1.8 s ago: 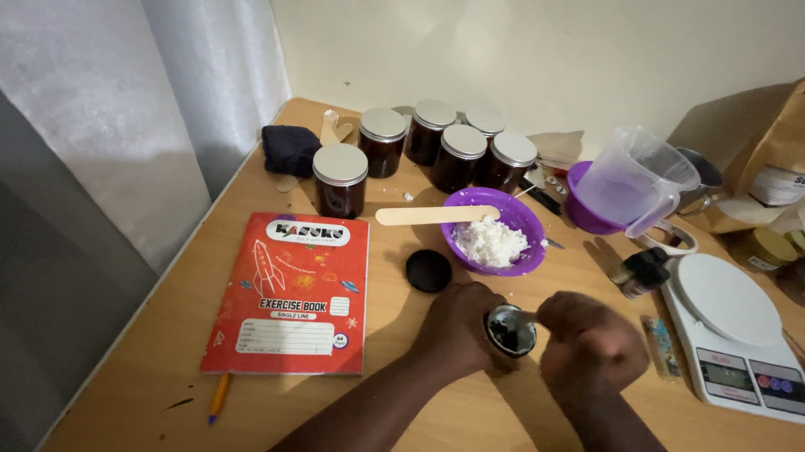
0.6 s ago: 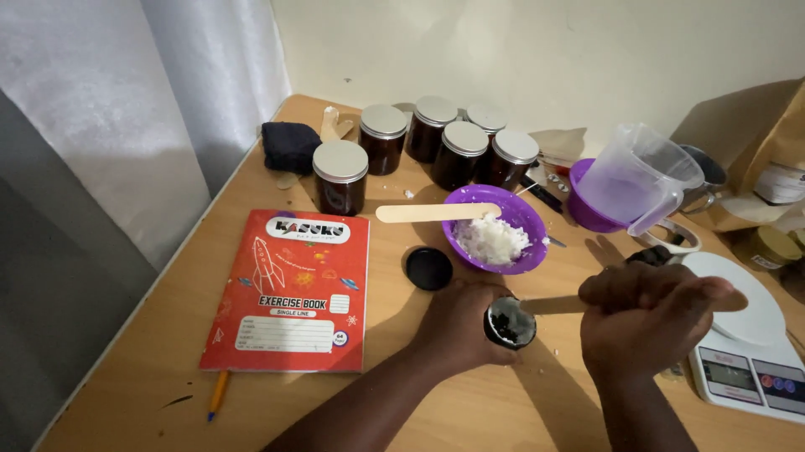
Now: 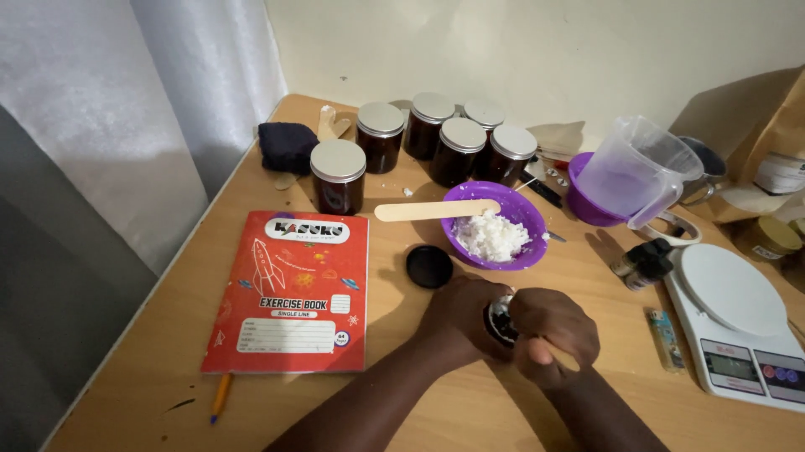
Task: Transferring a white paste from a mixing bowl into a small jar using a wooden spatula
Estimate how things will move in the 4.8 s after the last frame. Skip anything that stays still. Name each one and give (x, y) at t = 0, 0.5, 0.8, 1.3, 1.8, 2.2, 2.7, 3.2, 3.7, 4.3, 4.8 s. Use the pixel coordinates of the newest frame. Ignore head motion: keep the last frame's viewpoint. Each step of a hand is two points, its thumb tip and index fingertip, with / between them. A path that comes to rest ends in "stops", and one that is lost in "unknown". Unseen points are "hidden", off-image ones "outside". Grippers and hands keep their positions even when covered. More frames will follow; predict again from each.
wooden spatula: (543, 338) (605, 295) (614, 307) (601, 314) (590, 307) (583, 301) (599, 303) (620, 308) (637, 307) (590, 316) (571, 320)
left hand: (503, 353)/(489, 327) (512, 362)/(511, 314) (511, 363)/(512, 316) (508, 362)/(508, 320) (507, 363)/(514, 310) (511, 360)/(507, 318) (508, 365)/(508, 326) (512, 365)/(512, 317) (514, 366)/(512, 327) (509, 362)/(509, 322) (508, 365)/(499, 331)
right hand: (541, 345)/(531, 342) (696, 282)/(637, 303) (704, 308)/(639, 322) (667, 318)/(618, 330) (644, 309)/(596, 321) (631, 299)/(584, 311) (655, 295)/(610, 319) (692, 296)/(639, 322) (686, 296)/(665, 307) (641, 324)/(591, 329) (590, 325)/(559, 330)

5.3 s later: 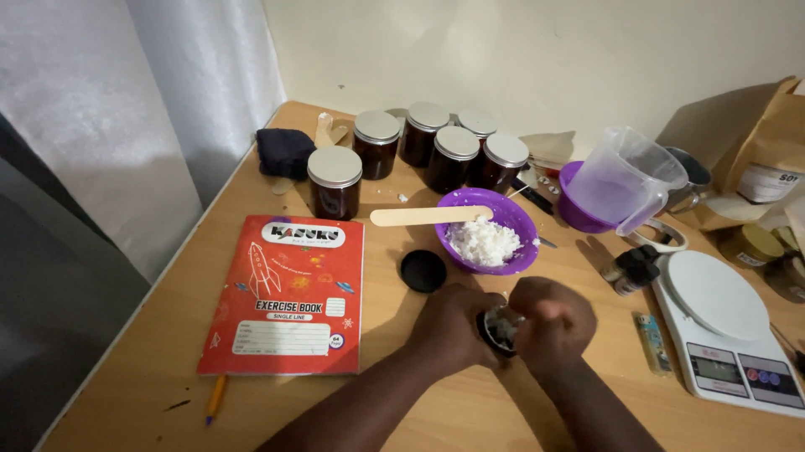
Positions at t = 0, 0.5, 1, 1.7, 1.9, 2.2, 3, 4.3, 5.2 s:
small dark open jar: (498, 331) (504, 335) (504, 332) (505, 329) stops
wooden spatula: (528, 315) (606, 311) (573, 322) (571, 297) (575, 298) (582, 299) (626, 305) (607, 316) (570, 318)
left hand: (499, 368)/(492, 337) (498, 362)/(501, 291) (501, 369)/(503, 330) (505, 362)/(506, 294) (506, 363)/(507, 284) (529, 369)/(505, 273) (497, 320)/(507, 263) (518, 360)/(519, 280) (519, 367)/(509, 333)
right hand: (553, 303)/(524, 322) (678, 297)/(632, 322) (619, 335)/(558, 318) (623, 275)/(581, 304) (624, 277)/(584, 306) (634, 277)/(588, 306) (635, 267)/(652, 314) (601, 288)/(616, 324) (579, 305)/(570, 334)

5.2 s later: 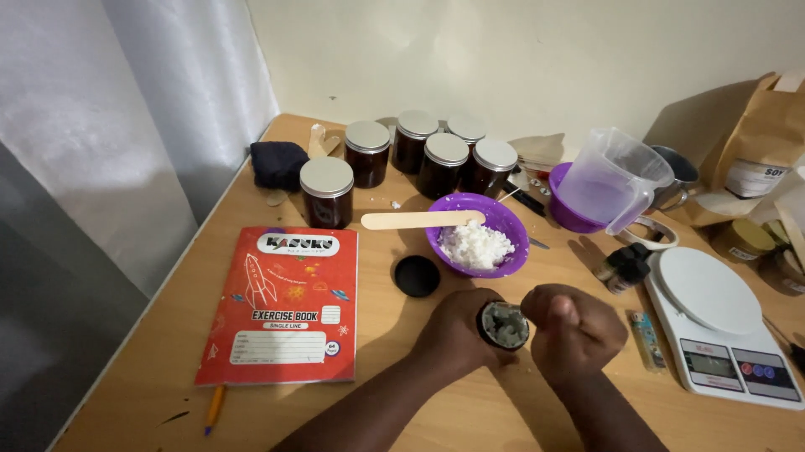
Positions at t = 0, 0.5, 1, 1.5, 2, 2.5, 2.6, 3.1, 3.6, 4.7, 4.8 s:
wooden spatula: (553, 314) (510, 310) (588, 299) (570, 306) (554, 296) (565, 298) (563, 299) (578, 311) (564, 327) (552, 347) (537, 352)
left hand: (511, 364)/(500, 332) (501, 355)/(487, 336) (514, 360)/(501, 289) (503, 364)/(503, 330) (504, 366)/(494, 338) (504, 368)/(504, 332) (503, 367)/(501, 333) (506, 370)/(506, 323) (502, 370)/(494, 339) (498, 371)/(493, 339) (502, 362)/(485, 338)
right hand: (561, 301)/(555, 329) (498, 296)/(513, 323) (601, 259)/(612, 304) (590, 270)/(553, 311) (571, 255)/(561, 302) (564, 265)/(581, 295) (561, 269)/(577, 296) (583, 289)/(602, 315) (566, 317)/(551, 329) (536, 323)/(517, 337) (513, 330)/(520, 353)

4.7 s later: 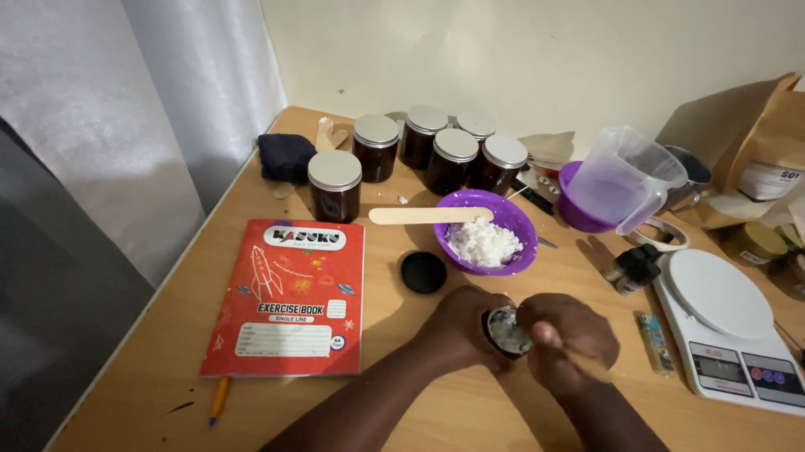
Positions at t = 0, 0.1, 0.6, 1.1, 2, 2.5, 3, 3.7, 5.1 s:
wooden spatula: (561, 347) (546, 351) (586, 291) (574, 295) (558, 279) (562, 296) (554, 296) (558, 293) (557, 289)
left hand: (503, 369)/(499, 337) (507, 361)/(491, 336) (505, 360)/(518, 297) (511, 369)/(500, 339) (511, 371)/(509, 335) (522, 373)/(500, 310) (507, 370)/(501, 339) (506, 358)/(521, 304) (525, 377)/(503, 316)
right hand: (546, 322)/(525, 335) (521, 328)/(528, 352) (593, 250)/(607, 288) (600, 249)/(572, 283) (555, 251)/(564, 285) (577, 251)/(558, 293) (567, 254)/(555, 294) (563, 265)/(559, 301) (569, 253)/(558, 260)

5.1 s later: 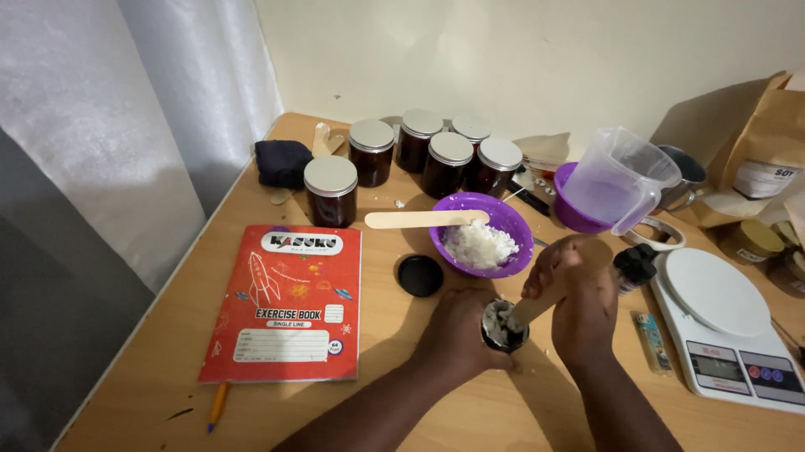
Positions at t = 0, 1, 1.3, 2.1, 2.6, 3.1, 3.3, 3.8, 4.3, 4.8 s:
small dark open jar: (503, 328) (503, 329) (500, 329) (511, 355) (514, 375) (503, 327) (503, 330) (501, 329) (499, 332) (509, 338)
wooden spatula: (552, 290) (565, 299) (551, 299) (550, 314) (572, 312) (585, 292) (571, 293) (571, 299) (544, 298) (541, 290)
left hand: (524, 378)/(501, 317) (517, 367)/(496, 321) (506, 368)/(492, 334) (515, 394)/(501, 354) (507, 425)/(511, 373) (504, 356)/(513, 299) (502, 362)/(513, 306) (504, 366)/(497, 308) (499, 362)/(483, 339) (514, 373)/(507, 330)
right hand: (564, 254)/(553, 261) (600, 262)/(580, 267) (579, 263)/(553, 291) (572, 280)/(546, 308) (618, 285)/(577, 311) (634, 255)/(605, 272) (599, 250)/(583, 259) (616, 245)/(575, 283) (558, 260)/(550, 310) (584, 248)/(543, 291)

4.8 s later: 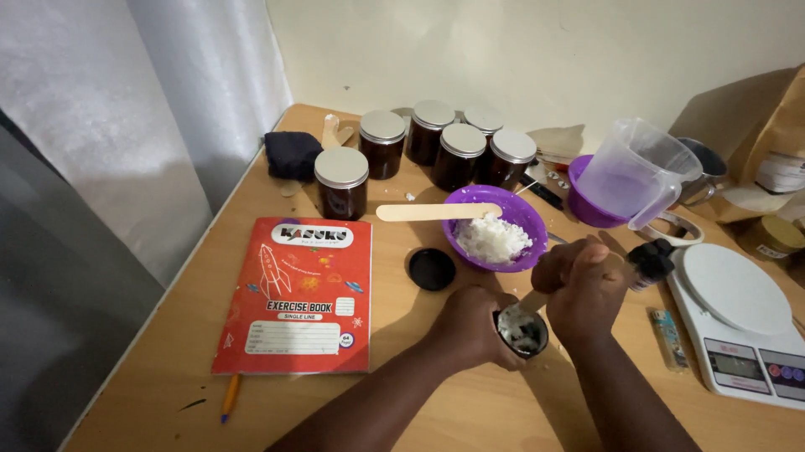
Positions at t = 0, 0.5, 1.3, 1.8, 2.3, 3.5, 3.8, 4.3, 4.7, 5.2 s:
wooden spatula: (557, 284) (569, 297) (602, 308) (588, 330) (586, 336) (593, 323) (586, 329) (580, 276) (579, 297) (618, 298)
left hand: (526, 368)/(519, 325) (510, 360)/(515, 283) (518, 362)/(511, 323) (515, 358)/(501, 329) (517, 358)/(502, 330) (516, 356)/(502, 327) (516, 356)/(505, 327) (522, 357)/(508, 322) (523, 364)/(512, 317) (529, 369)/(505, 327)
right hand: (602, 242)/(558, 285) (600, 252)/(555, 283) (621, 259)/(604, 320) (577, 296)/(582, 332) (574, 305)/(569, 337) (582, 293)/(588, 326) (566, 293)/(565, 322) (575, 243)/(560, 280) (603, 241)/(590, 280) (670, 241)/(626, 295)

